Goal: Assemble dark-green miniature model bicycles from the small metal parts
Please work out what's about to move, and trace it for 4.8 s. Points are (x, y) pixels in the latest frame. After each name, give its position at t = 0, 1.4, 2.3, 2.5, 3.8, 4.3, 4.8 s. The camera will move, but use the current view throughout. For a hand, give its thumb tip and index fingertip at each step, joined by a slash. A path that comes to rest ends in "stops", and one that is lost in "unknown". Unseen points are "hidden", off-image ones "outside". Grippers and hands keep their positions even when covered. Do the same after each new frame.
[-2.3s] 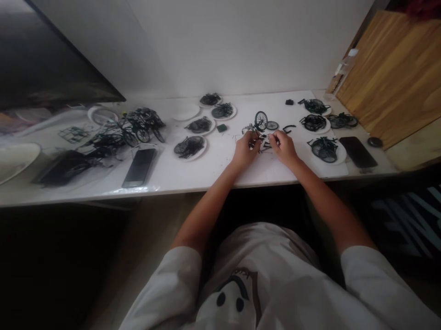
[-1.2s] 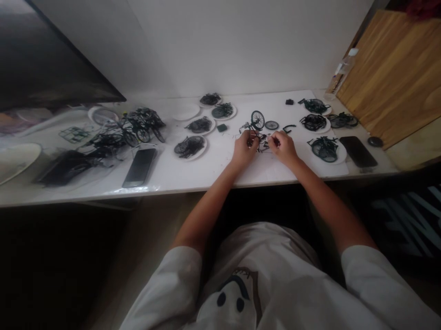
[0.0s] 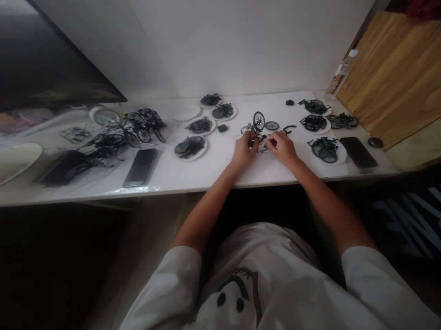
partly assembled dark-green model bicycle: (255, 131) (258, 132) (255, 132) (256, 132) (251, 131) (241, 128) (243, 129)
small black screwdriver: (272, 141) (272, 143) hidden hidden (289, 126) (288, 129) (282, 136)
left hand: (255, 140)/(257, 138) (257, 142)/(259, 140) (254, 140)/(256, 137) (255, 140)/(257, 137) (252, 141)/(254, 137) (245, 136)/(245, 132) (247, 136)/(247, 133)
right hand: (264, 140)/(271, 145) (265, 140)/(273, 146) (262, 143)/(266, 145) (263, 142)/(266, 146) (291, 122)/(287, 132) (281, 137)/(284, 132) (278, 140)/(280, 137)

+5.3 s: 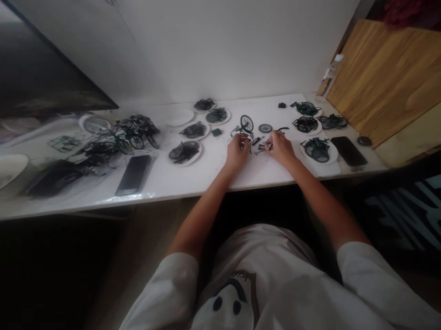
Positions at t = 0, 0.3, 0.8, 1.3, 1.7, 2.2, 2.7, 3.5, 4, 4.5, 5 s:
partly assembled dark-green model bicycle: (243, 133) (246, 134) (247, 134) (250, 137) (251, 138) (253, 139) (253, 137) stops
left hand: (246, 140)/(247, 137) (247, 141)/(249, 139) (248, 142)/(250, 139) (254, 143)/(253, 141) (258, 142)/(255, 142) (258, 146)/(257, 143) (261, 145)/(257, 142) (262, 143)/(256, 140) (259, 145)/(255, 143) stops
right hand: (265, 144)/(267, 142) (264, 144)/(265, 145) (266, 142)/(266, 145) (265, 144)/(265, 150) (267, 148)/(270, 149) (264, 143)/(272, 148) (262, 141)/(271, 147) (262, 141)/(258, 142) (261, 141)/(260, 144) stops

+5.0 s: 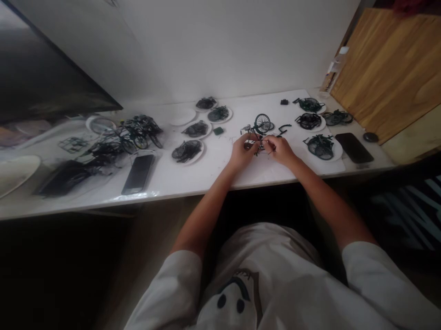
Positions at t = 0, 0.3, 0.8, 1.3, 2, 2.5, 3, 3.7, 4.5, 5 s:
partly assembled dark-green model bicycle: (257, 132) (257, 131) (256, 131) (256, 131) (253, 130) (250, 130) (247, 128) (245, 128) stops
small black screwdriver: hidden hidden hidden hidden (267, 155) (267, 155) (270, 150) (273, 143) (269, 145) (268, 145)
left hand: (259, 143)/(258, 140) (257, 138)/(257, 139) (260, 139)/(257, 138) (259, 139)/(258, 138) (257, 138)/(254, 138) (256, 136)/(252, 136) (252, 136)/(251, 133) stops

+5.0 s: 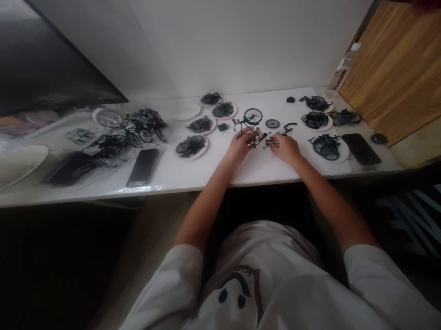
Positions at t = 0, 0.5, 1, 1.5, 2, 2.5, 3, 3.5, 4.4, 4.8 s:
partly assembled dark-green model bicycle: (249, 126) (246, 127) (246, 126) (247, 126) (249, 126) (250, 126) (253, 127) (258, 130) stops
small black screwdriver: (273, 143) (285, 133) (286, 136) hidden hidden hidden hidden hidden hidden hidden
small dark-green bicycle part: hidden (276, 136) (276, 136) (276, 136) (276, 136) (274, 132) (265, 134) (263, 138) stops
left hand: (255, 132)/(253, 130) (253, 133)/(251, 131) (253, 132)/(250, 130) (252, 133)/(252, 130) (253, 133)/(253, 130) (255, 133)/(254, 130) (257, 134)/(257, 132) (261, 137)/(261, 134) stops
right hand: (271, 144)/(270, 139) (288, 134)/(285, 130) (282, 136)/(287, 130) (290, 138)/(288, 135) (292, 139)/(289, 139) (275, 130)/(275, 134) (269, 130)/(274, 143) (264, 134)/(264, 135) (263, 139)/(260, 136) (263, 139)/(264, 138)

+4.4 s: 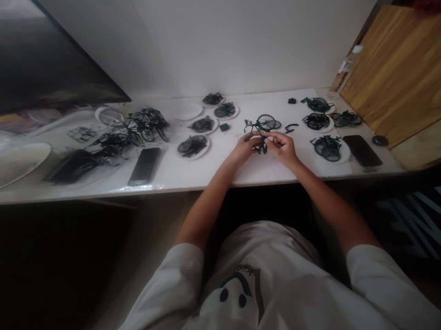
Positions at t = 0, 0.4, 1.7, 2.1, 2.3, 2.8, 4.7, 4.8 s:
partly assembled dark-green model bicycle: (260, 130) (260, 130) (259, 130) (261, 130) (262, 130) (263, 128) (253, 125) (249, 124)
small dark-green bicycle part: (263, 141) (263, 141) (262, 141) (263, 142) (264, 142) (264, 139) (259, 133) (258, 132)
left hand: (262, 140)/(263, 136) (263, 139)/(263, 136) (262, 138)/(262, 135) (264, 139)/(264, 135) (266, 135)/(266, 136) (269, 146)/(265, 137) (264, 138)/(257, 132) (262, 136)/(255, 131)

